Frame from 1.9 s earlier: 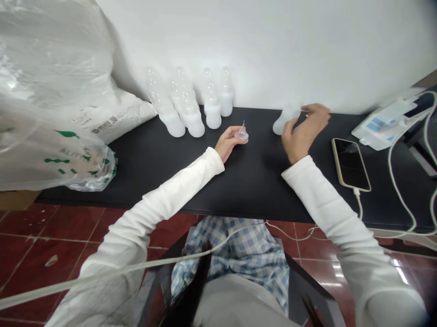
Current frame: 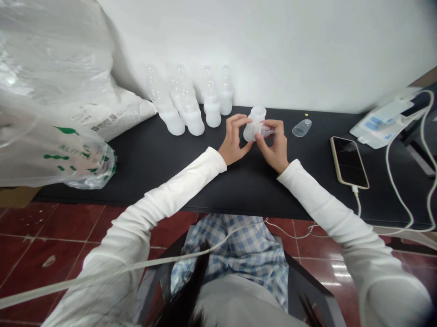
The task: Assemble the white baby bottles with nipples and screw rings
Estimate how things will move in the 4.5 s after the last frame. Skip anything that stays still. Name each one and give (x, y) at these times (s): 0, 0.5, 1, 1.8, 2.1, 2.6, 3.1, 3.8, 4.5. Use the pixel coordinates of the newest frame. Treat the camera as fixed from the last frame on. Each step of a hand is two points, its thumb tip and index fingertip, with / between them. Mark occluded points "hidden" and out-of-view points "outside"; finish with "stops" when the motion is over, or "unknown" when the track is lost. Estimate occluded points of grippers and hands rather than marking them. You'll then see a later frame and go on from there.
clear nipple with screw ring: (262, 130) (276, 122) (254, 135) (258, 134) (257, 135) (261, 136) (257, 133) (249, 129) (256, 138)
white baby bottle body: (254, 123) (250, 128) (233, 133) (237, 133) (237, 134) (241, 134) (236, 133) (228, 129) (235, 136)
clear dome bottle cap: (302, 128) (302, 128) (302, 128) (302, 128) (302, 128) (302, 128) (299, 126) (260, 129) (265, 138)
left hand: (260, 141)/(252, 122) (247, 144)/(246, 122) (230, 127)/(223, 126) (237, 133)/(230, 125) (235, 133)/(230, 128) (236, 142)/(235, 136) (237, 142)/(228, 122) (224, 118)/(218, 126) (236, 130)/(228, 130)
right hand: (256, 135)/(260, 123) (268, 125)/(269, 113) (251, 142)/(251, 136) (255, 139)/(253, 123) (251, 140)/(255, 131) (260, 125)/(266, 134) (288, 120)/(299, 114) (256, 135)/(258, 124) (260, 128)/(263, 136)

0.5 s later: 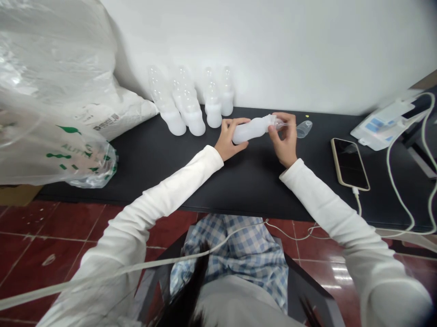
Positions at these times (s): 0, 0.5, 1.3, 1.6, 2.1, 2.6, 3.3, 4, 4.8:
clear nipple with screw ring: (277, 123) (254, 135) (258, 134) (258, 136) (261, 136) (258, 134) (250, 130) (257, 138) (258, 133)
white baby bottle body: (251, 129) (234, 133) (238, 133) (237, 135) (241, 135) (237, 133) (229, 130) (236, 136) (241, 137)
clear dome bottle cap: (304, 129) (304, 129) (304, 129) (304, 129) (304, 129) (300, 127) (261, 129) (265, 138) (268, 132)
left hand: (248, 145)/(247, 122) (231, 127)/(224, 127) (238, 134)/(231, 125) (236, 133)/(231, 128) (237, 142)/(235, 136) (238, 142)/(229, 122) (225, 118)/(219, 127) (237, 131)/(228, 130) (237, 145)/(235, 132)
right hand: (269, 126)/(270, 114) (251, 142)/(251, 137) (256, 139)/(254, 124) (252, 141)/(256, 132) (261, 125)/(267, 135) (289, 121)/(300, 115) (257, 135)/(259, 124) (261, 129)/(264, 137) (257, 130)/(265, 132)

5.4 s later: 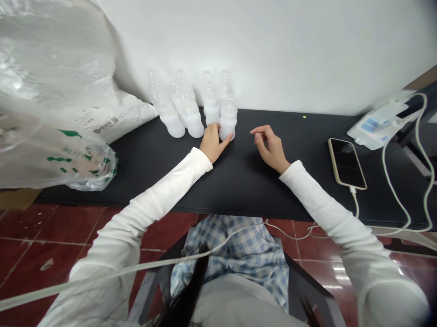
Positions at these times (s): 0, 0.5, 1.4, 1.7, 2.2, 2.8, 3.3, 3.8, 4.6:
clear nipple with screw ring: (229, 110) (221, 105) (220, 101) (220, 103) (220, 103) (219, 100) (226, 101) (273, 124) (259, 132)
white baby bottle body: (227, 125) (221, 119) (220, 114) (220, 116) (220, 116) (220, 114) (226, 114) (254, 127) (242, 129)
clear dome bottle cap: (229, 102) (222, 96) (219, 92) (219, 93) (219, 93) (218, 90) (226, 90) (279, 123) (268, 133)
capped white baby bottle: (212, 107) (208, 105) (202, 105) stops
left hand: (231, 134)/(221, 130) (226, 131)/(211, 130) (227, 128)/(213, 127) (228, 136)/(220, 130) (237, 140)/(236, 138) (228, 131)/(215, 108) (235, 120)/(219, 103) (246, 136)/(251, 123) (231, 110)/(233, 127)
right hand: (256, 135)/(251, 134) (247, 147)/(244, 149) (247, 148)/(244, 149) (251, 143)/(249, 145) (251, 142)/(249, 144) (251, 142)/(249, 144) (251, 142)/(249, 144) (285, 115)/(269, 122) (259, 134)/(263, 130)

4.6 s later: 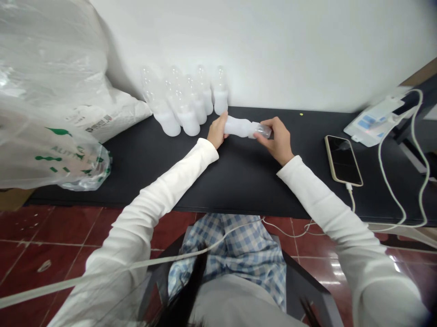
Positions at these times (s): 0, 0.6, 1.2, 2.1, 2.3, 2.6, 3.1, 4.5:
clear nipple with screw ring: (255, 130) (256, 126) (268, 115) (261, 126) (254, 133) (247, 135) (241, 135) (243, 133)
white baby bottle body: (238, 127) (237, 123) (236, 115) (243, 106) stops
clear dome bottle cap: (264, 131) (264, 127) (276, 116) (271, 126) (265, 131) (258, 135) (248, 136) (252, 134)
left hand: (227, 108)/(229, 125) (226, 110)/(229, 119) (238, 122)/(227, 114) (257, 132)/(257, 134) (254, 127)/(250, 137) (246, 128)/(243, 137) (243, 124)/(240, 132) (243, 124)/(242, 133)
right hand: (255, 131)/(259, 127) (261, 124)/(256, 129) (267, 122)/(275, 110) (265, 122)/(269, 124) (259, 122)/(268, 134) (249, 129)/(262, 137) (248, 142)/(243, 135) (251, 140)/(244, 132)

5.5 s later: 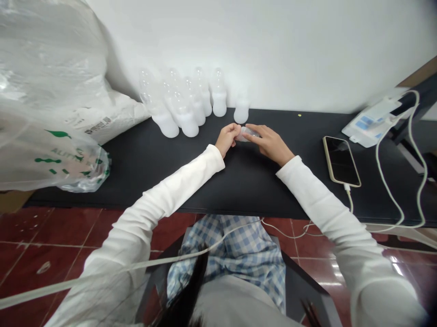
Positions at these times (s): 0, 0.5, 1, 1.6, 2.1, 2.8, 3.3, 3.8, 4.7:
left hand: (243, 125)/(237, 134) (248, 130)/(244, 133) (242, 124)/(238, 134) (249, 132)/(245, 131) (249, 127)/(245, 133) (243, 120)/(237, 134) (251, 127)/(244, 134) (245, 122)/(237, 135) (243, 124)/(238, 134)
right hand: (255, 138)/(241, 136) (252, 130)/(252, 127) (254, 140)/(239, 140) (250, 133)/(252, 126) (252, 133)/(253, 123) (252, 140)/(241, 137) (248, 133)/(250, 129) (254, 141)/(238, 141) (248, 140)/(240, 135)

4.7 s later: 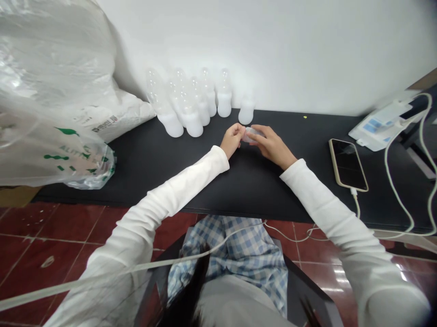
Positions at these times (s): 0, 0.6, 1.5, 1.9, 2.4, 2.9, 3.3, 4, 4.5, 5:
clear nipple with screw ring: (246, 134) (253, 130) (247, 132) (254, 132) (245, 134) (260, 135) (253, 136) (250, 132) (260, 138) (246, 135)
clear dome bottle cap: (254, 135) (263, 132) (255, 134) (262, 135) (252, 136) (267, 135) (263, 138) (261, 132) (271, 137) (255, 136)
left hand: (247, 125)/(242, 134) (255, 129)/(249, 132) (249, 123)/(243, 133) (255, 128)/(248, 134) (244, 125)/(241, 134) (262, 136)/(258, 135) (255, 127)/(246, 138) (252, 124)/(248, 133) (262, 135)/(255, 141) (250, 120)/(241, 135)
right hand: (252, 141)/(244, 136) (255, 132)/(258, 126) (251, 142)/(246, 132) (251, 137)/(254, 127) (254, 141)/(242, 141) (267, 127)/(260, 128) (252, 136)/(253, 132) (253, 135)/(253, 128) (265, 125)/(264, 133) (247, 142)/(247, 133)

